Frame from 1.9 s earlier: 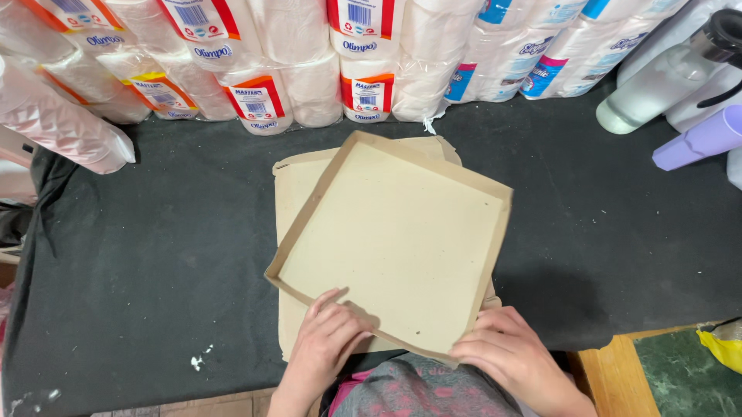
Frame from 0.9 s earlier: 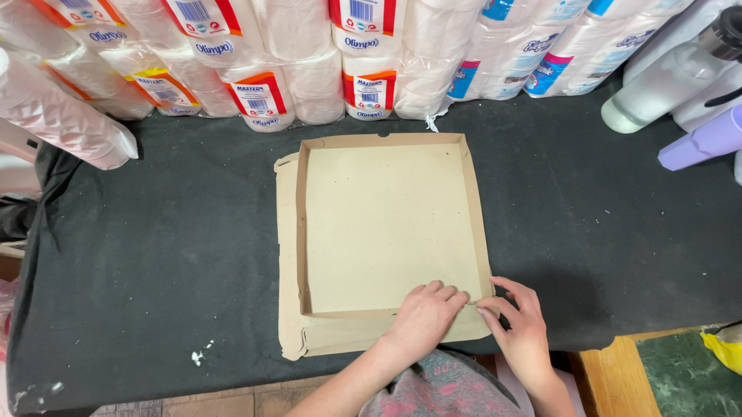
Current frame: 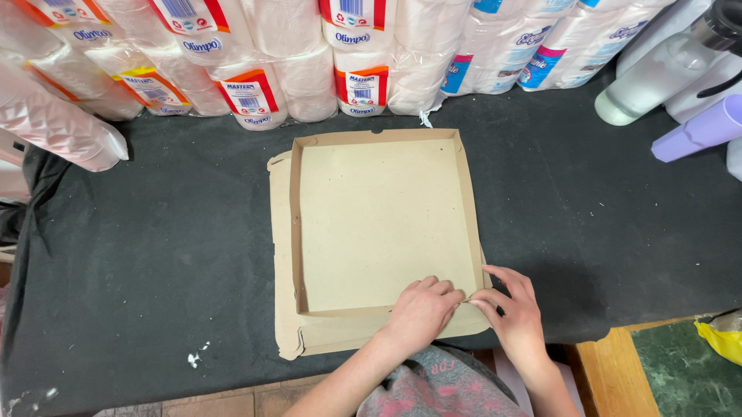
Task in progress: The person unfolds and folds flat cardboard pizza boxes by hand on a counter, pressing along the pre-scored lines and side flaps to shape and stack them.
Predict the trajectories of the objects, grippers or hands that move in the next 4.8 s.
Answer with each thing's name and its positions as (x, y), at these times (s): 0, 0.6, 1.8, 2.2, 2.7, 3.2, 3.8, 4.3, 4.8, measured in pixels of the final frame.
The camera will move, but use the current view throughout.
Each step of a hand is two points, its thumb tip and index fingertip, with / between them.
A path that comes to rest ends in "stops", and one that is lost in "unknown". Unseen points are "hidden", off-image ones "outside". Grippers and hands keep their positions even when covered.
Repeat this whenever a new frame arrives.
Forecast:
brown cardboard pizza box tray: (386, 224) (387, 223) (382, 219) (379, 217) (381, 221) (381, 220) (384, 219) (390, 217) (380, 241)
left hand: (454, 303)/(456, 303) (455, 301)/(458, 298) (442, 310)/(448, 303) (424, 301)/(440, 288) (433, 302)/(446, 293) (432, 301)/(444, 292) (441, 303)/(447, 292) (285, 280)/(306, 272) (387, 340)/(385, 341)
right hand: (475, 300)/(472, 304) (491, 302)/(491, 303) (458, 319)/(455, 300) (475, 309)/(470, 309) (472, 301)/(471, 299) (473, 300)/(470, 299) (487, 301)/(486, 309) (503, 282)/(492, 288) (507, 271)/(503, 259)

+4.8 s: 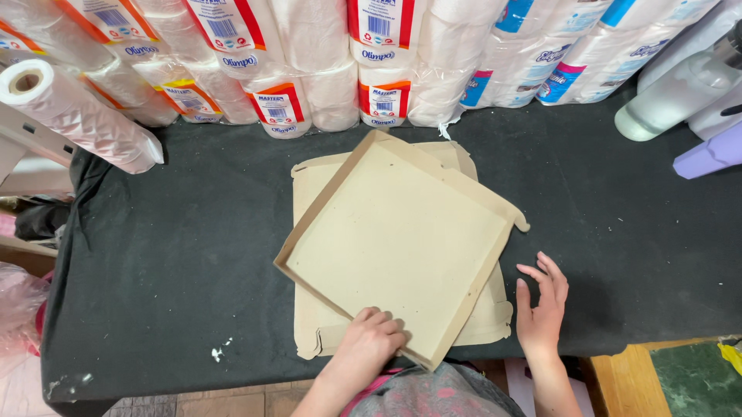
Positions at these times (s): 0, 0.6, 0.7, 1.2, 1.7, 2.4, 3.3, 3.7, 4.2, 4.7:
brown cardboard pizza box tray: (398, 247) (383, 229) (383, 229) (382, 229) (383, 224) (382, 228) (383, 229) (386, 228) (377, 230) (387, 232)
left hand: (402, 343)/(400, 344) (449, 314)/(438, 315) (449, 315)/(438, 315) (447, 311)/(436, 314) (454, 312)/(456, 308) (457, 308)/(449, 311) (458, 308)/(449, 309) (447, 310)/(441, 311) (323, 322)/(334, 319) (418, 327)/(418, 320)
right hand: (522, 280)/(518, 269) (469, 321)/(470, 322) (468, 321)/(470, 322) (468, 322)/(464, 320) (481, 317)/(471, 313) (474, 316)/(470, 315) (475, 316)/(475, 318) (480, 318)/(479, 317) (502, 281)/(495, 283) (496, 292)/(494, 291)

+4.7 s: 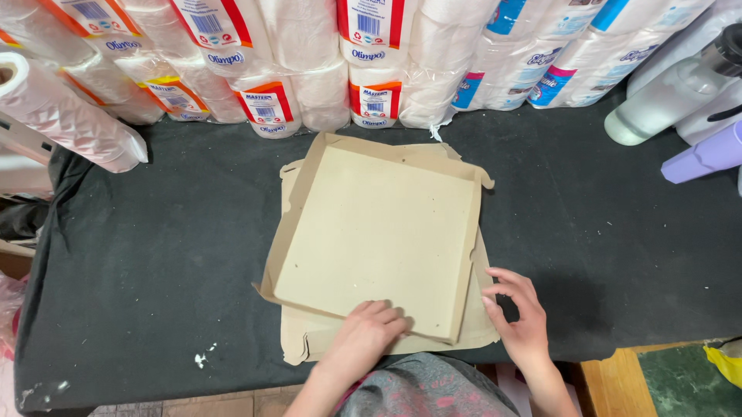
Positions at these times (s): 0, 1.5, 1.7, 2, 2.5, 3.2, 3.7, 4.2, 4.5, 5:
brown cardboard pizza box tray: (377, 237) (389, 232) (389, 232) (393, 232) (403, 231) (486, 223) (392, 198) (385, 246) stops
left hand: (407, 334)/(407, 327) (456, 316)/(464, 309) (452, 317)/(466, 310) (453, 317)/(467, 310) (360, 326)/(368, 294) (290, 300)/(335, 273) (306, 302)/(310, 302) (305, 311)/(286, 336) (305, 308)/(278, 294) (388, 295)/(368, 251)
right hand: (486, 299)/(484, 298) (478, 314)/(477, 315) (480, 314)/(477, 321) (497, 313)/(497, 318) (514, 301)/(517, 300) (562, 282)/(562, 243) (502, 275)/(500, 257) (484, 297)/(494, 283) (485, 292)/(495, 265) (429, 294)/(435, 261)

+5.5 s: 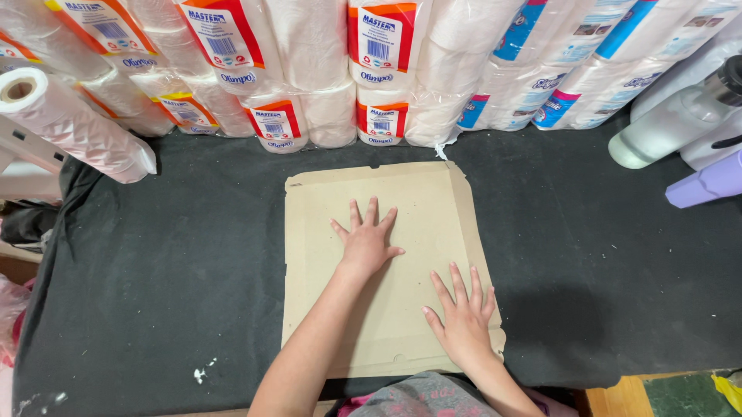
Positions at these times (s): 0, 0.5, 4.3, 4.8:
brown cardboard pizza box tray: (386, 266) (388, 264) (358, 366) (358, 366)
left hand: (405, 252)/(395, 208) (414, 229)/(407, 186) (425, 363)/(435, 328) (435, 377)/(427, 333)

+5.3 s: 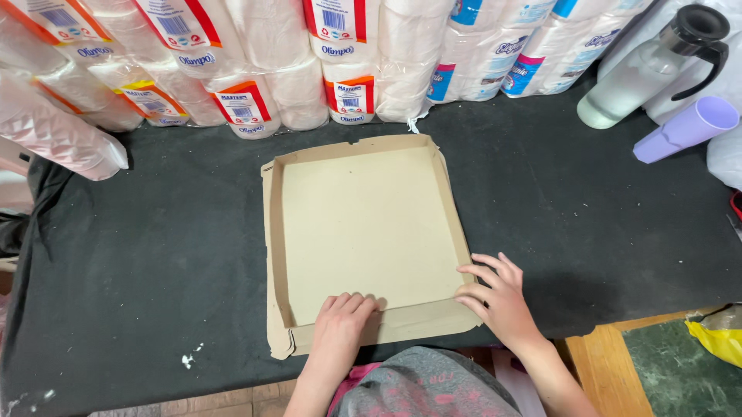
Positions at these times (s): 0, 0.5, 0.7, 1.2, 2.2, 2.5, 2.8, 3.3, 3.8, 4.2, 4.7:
brown cardboard pizza box tray: (363, 232) (358, 219) (358, 220) (361, 222) (349, 230) (355, 219) (358, 217) (359, 218) (378, 231) stops
left hand: (370, 314)/(377, 311) (426, 290)/(428, 285) (433, 289)/(431, 285) (434, 288)/(428, 292) (408, 317)/(401, 315) (433, 288)/(432, 284) (435, 291)/(432, 294) (407, 293)/(417, 277) (370, 328)/(372, 322) (441, 303)/(435, 304) (443, 302)/(445, 300)
right hand: (456, 299)/(460, 303) (448, 291)/(448, 292) (446, 292)/(449, 291) (457, 292)/(458, 296) (463, 298)/(464, 290) (449, 300)/(450, 295) (445, 289)/(445, 290) (465, 294)/(467, 294) (494, 272)/(493, 257) (462, 304)/(461, 304) (460, 302)/(461, 307)

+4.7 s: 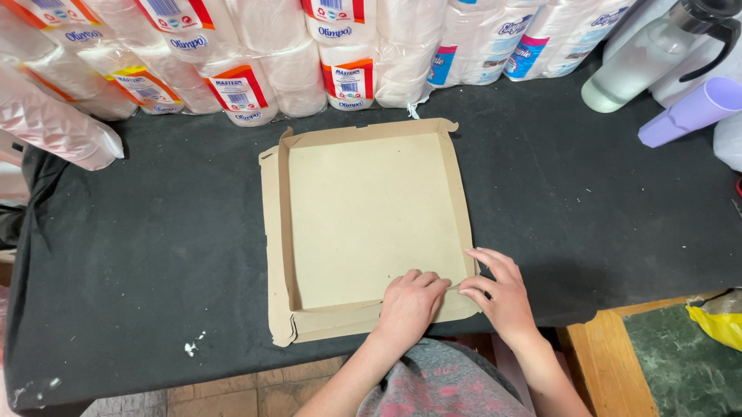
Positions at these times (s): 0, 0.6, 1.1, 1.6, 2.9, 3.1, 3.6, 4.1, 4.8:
brown cardboard pizza box tray: (373, 215) (383, 217) (357, 220) (354, 229) (353, 126) (367, 175) (367, 226) (363, 225) (362, 222)
left hand: (444, 289)/(446, 287) (312, 285)/(328, 267) (405, 312)/(399, 308) (431, 303)/(419, 301) (261, 286)/(244, 315) (273, 276)/(277, 274) (296, 287)/(264, 281) (282, 191)/(247, 161) (355, 212)/(337, 183)
right hand: (461, 288)/(462, 294) (492, 284)/(489, 282) (475, 298)/(473, 291) (457, 296)/(462, 297) (497, 225)/(501, 184) (485, 233)/(474, 210) (451, 248)/(475, 231) (447, 244)/(472, 225) (439, 254)/(444, 227)

